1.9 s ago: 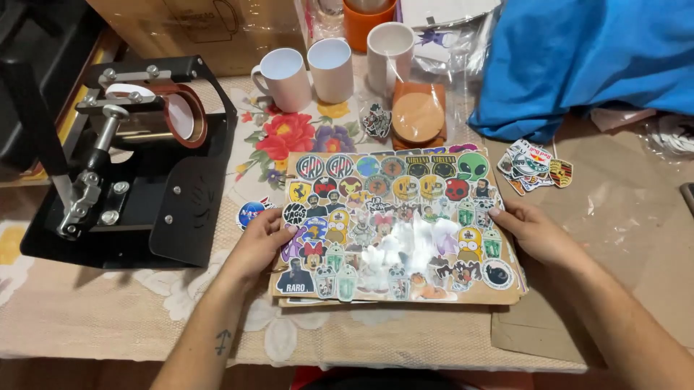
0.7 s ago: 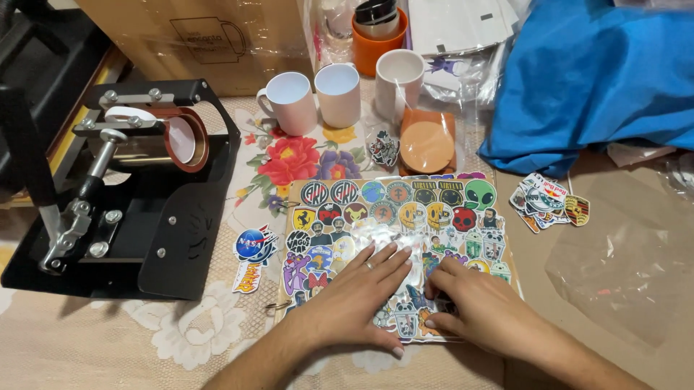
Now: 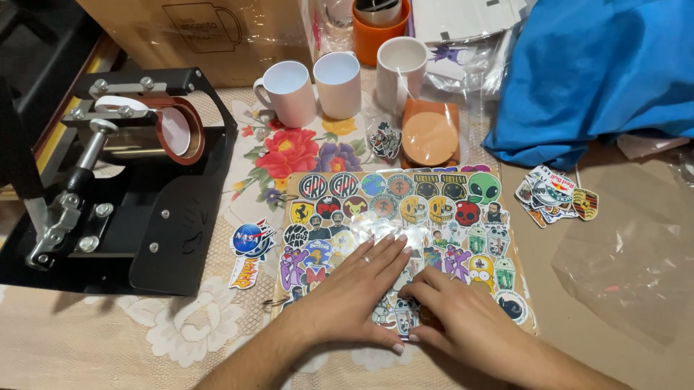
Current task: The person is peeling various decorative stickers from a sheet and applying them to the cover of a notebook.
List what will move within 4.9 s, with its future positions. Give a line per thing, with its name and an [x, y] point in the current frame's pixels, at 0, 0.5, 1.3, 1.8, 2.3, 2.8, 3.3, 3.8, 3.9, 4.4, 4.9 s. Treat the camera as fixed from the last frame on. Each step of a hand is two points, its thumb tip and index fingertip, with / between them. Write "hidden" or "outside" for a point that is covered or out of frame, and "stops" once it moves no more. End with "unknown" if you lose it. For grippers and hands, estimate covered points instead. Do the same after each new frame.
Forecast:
orange cartoon animal sticker: [426, 315] [426, 320] [447, 310] [408, 251] [412, 265] [405, 270] [408, 266] [409, 268] [410, 268] [481, 229] [512, 216]
left hand: [403, 355]/[409, 254] [403, 353]/[413, 260] [412, 337]/[420, 262] [403, 259]/[400, 249] [411, 275]/[426, 268] [410, 273]/[424, 270] [408, 272]/[422, 272] [408, 274]/[420, 272] [405, 271]/[418, 270] [419, 285]/[415, 240] [413, 281]/[418, 260]
right hand: [412, 331]/[406, 297] [434, 335]/[427, 318] [432, 303]/[431, 306] [447, 268]/[438, 256] [424, 271]/[421, 262] [427, 265]/[429, 263] [421, 272]/[431, 259] [432, 261]/[433, 268] [448, 249]/[439, 258] [496, 212]/[513, 189] [507, 200]/[515, 202]

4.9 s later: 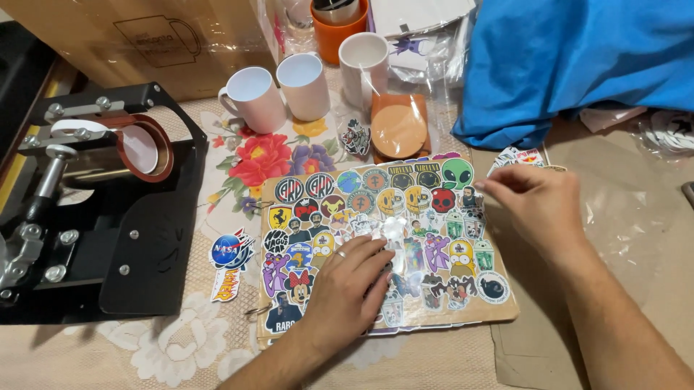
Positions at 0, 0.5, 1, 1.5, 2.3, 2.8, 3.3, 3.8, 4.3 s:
orange cartoon animal sticker: [484, 200] [513, 184] stops
panda drink sticker: [391, 310] [391, 310] [391, 310] [391, 310] [395, 282] [389, 280] [386, 272] stops
left hand: [390, 274]/[393, 253] [396, 290]/[398, 264] [391, 348]/[398, 247] [389, 349]/[382, 237] [394, 290]/[391, 256] [380, 280]/[378, 281] [372, 264]/[382, 253] [390, 281]/[395, 269] [389, 278]/[396, 277]
right hand: [477, 185]/[485, 186] [448, 257]/[410, 260] [397, 326]/[383, 283] [389, 308]/[397, 305] [399, 279]/[409, 283] [406, 271]/[399, 271] [403, 279]/[402, 276] [403, 276]/[398, 264] [397, 274]/[402, 275]

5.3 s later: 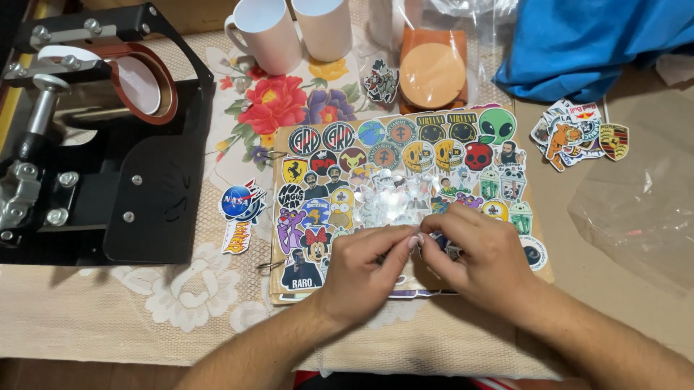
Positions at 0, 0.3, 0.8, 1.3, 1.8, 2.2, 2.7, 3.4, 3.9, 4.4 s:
panda drink sticker: [416, 239] [416, 240] [415, 232] [408, 226] [426, 233] [507, 148] [585, 136] stops
left hand: [414, 242]/[419, 230] [414, 239]/[421, 238] [411, 236]/[419, 226] [399, 225]/[412, 222] [411, 234]/[418, 238] [395, 232]/[407, 211] [437, 297]/[440, 209] [441, 300]/[445, 216] [439, 299]/[446, 223] [440, 300]/[445, 225]
right hand: [424, 235]/[427, 234] [425, 237]/[431, 246] [417, 238]/[427, 231] [448, 206]/[427, 214] [453, 194]/[430, 192] [516, 143]/[510, 152] [486, 244]/[481, 220] [509, 266]/[497, 245] [494, 258]/[507, 259] [493, 260]/[507, 262]

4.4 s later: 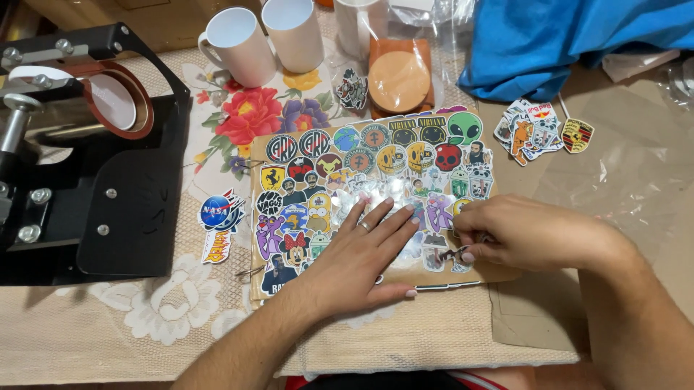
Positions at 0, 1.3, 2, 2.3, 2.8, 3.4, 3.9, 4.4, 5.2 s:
brown Tasmanian Devil sticker: [455, 255] [388, 221] [391, 227] [387, 220] [382, 216] [385, 224] [536, 140] [529, 128] [529, 128]
left hand: [417, 295]/[419, 222] [379, 228]/[378, 228] [382, 232]/[380, 230] [378, 230]/[379, 228] [368, 221]/[366, 219] [384, 246]/[381, 232] [381, 236]/[377, 196] [413, 285]/[410, 220] [412, 286]/[410, 221]
right hand: [466, 253]/[479, 254] [425, 213]/[391, 219] [408, 250]/[399, 236] [402, 237]/[392, 226] [421, 236]/[416, 229] [414, 217]/[406, 233] [528, 137]/[556, 146] [439, 268]/[446, 231] [429, 250]/[448, 247]

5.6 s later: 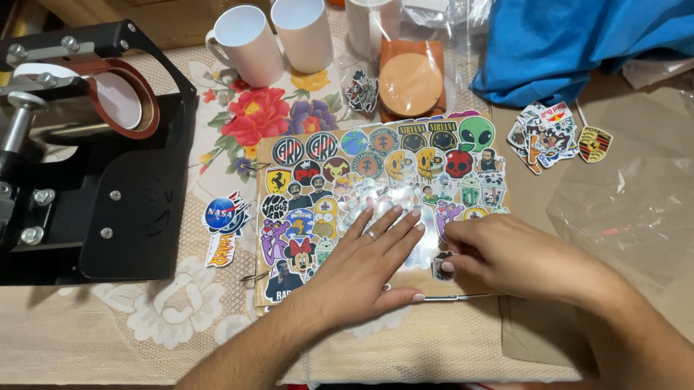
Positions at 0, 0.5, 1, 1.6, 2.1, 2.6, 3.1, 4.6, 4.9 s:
small dark cartoon sticker: [442, 265] [408, 256] [395, 235] [396, 238] [390, 237] [410, 236] [549, 144] [539, 142] [539, 142]
white cartoon mouse sticker: [369, 275] [369, 275] [369, 275] [369, 275] [369, 275] [369, 275] [369, 275] [352, 261] [373, 252]
left hand: [424, 299]/[423, 229] [395, 251]/[403, 238] [393, 250]/[383, 249] [393, 251]/[380, 249] [388, 249]/[388, 239] [384, 247]/[389, 240] [339, 235]/[350, 196] [351, 301]/[364, 199] [377, 267]/[385, 256]
right hand: [446, 265]/[466, 263] [432, 260]/[424, 263] [413, 253]/[404, 238] [418, 240]/[414, 245] [456, 205]/[462, 216] [434, 210]/[417, 229] [556, 134]/[577, 139] [380, 258]/[386, 256] [411, 262]/[398, 259]

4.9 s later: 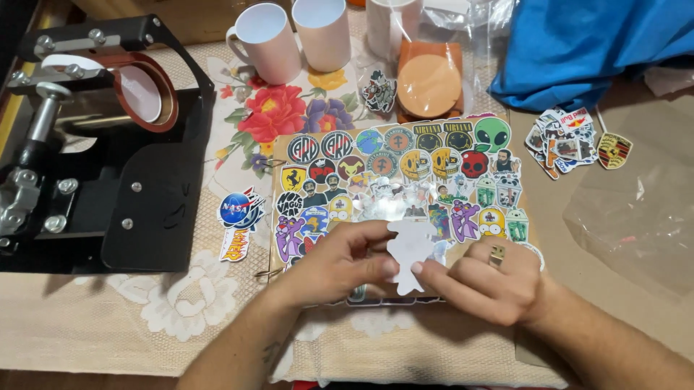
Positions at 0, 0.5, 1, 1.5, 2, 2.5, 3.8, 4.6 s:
white cartoon mouse sticker: [410, 253] [396, 228] [409, 224] [406, 232] [405, 231] [409, 227] [553, 133] [554, 139]
left hand: [397, 269]/[403, 258] [404, 247]/[400, 233] [403, 243]/[418, 232] [406, 249]/[419, 235] [404, 247]/[418, 241] [400, 240]/[413, 229] [381, 226]/[382, 209] [325, 290]/[357, 220]
right hand: [432, 265]/[420, 262] [425, 248]/[422, 235] [422, 252]/[416, 234] [422, 245]/[426, 239] [426, 240]/[426, 245] [446, 224]/[442, 236] [567, 125]/[565, 132] [365, 296]/[367, 257]

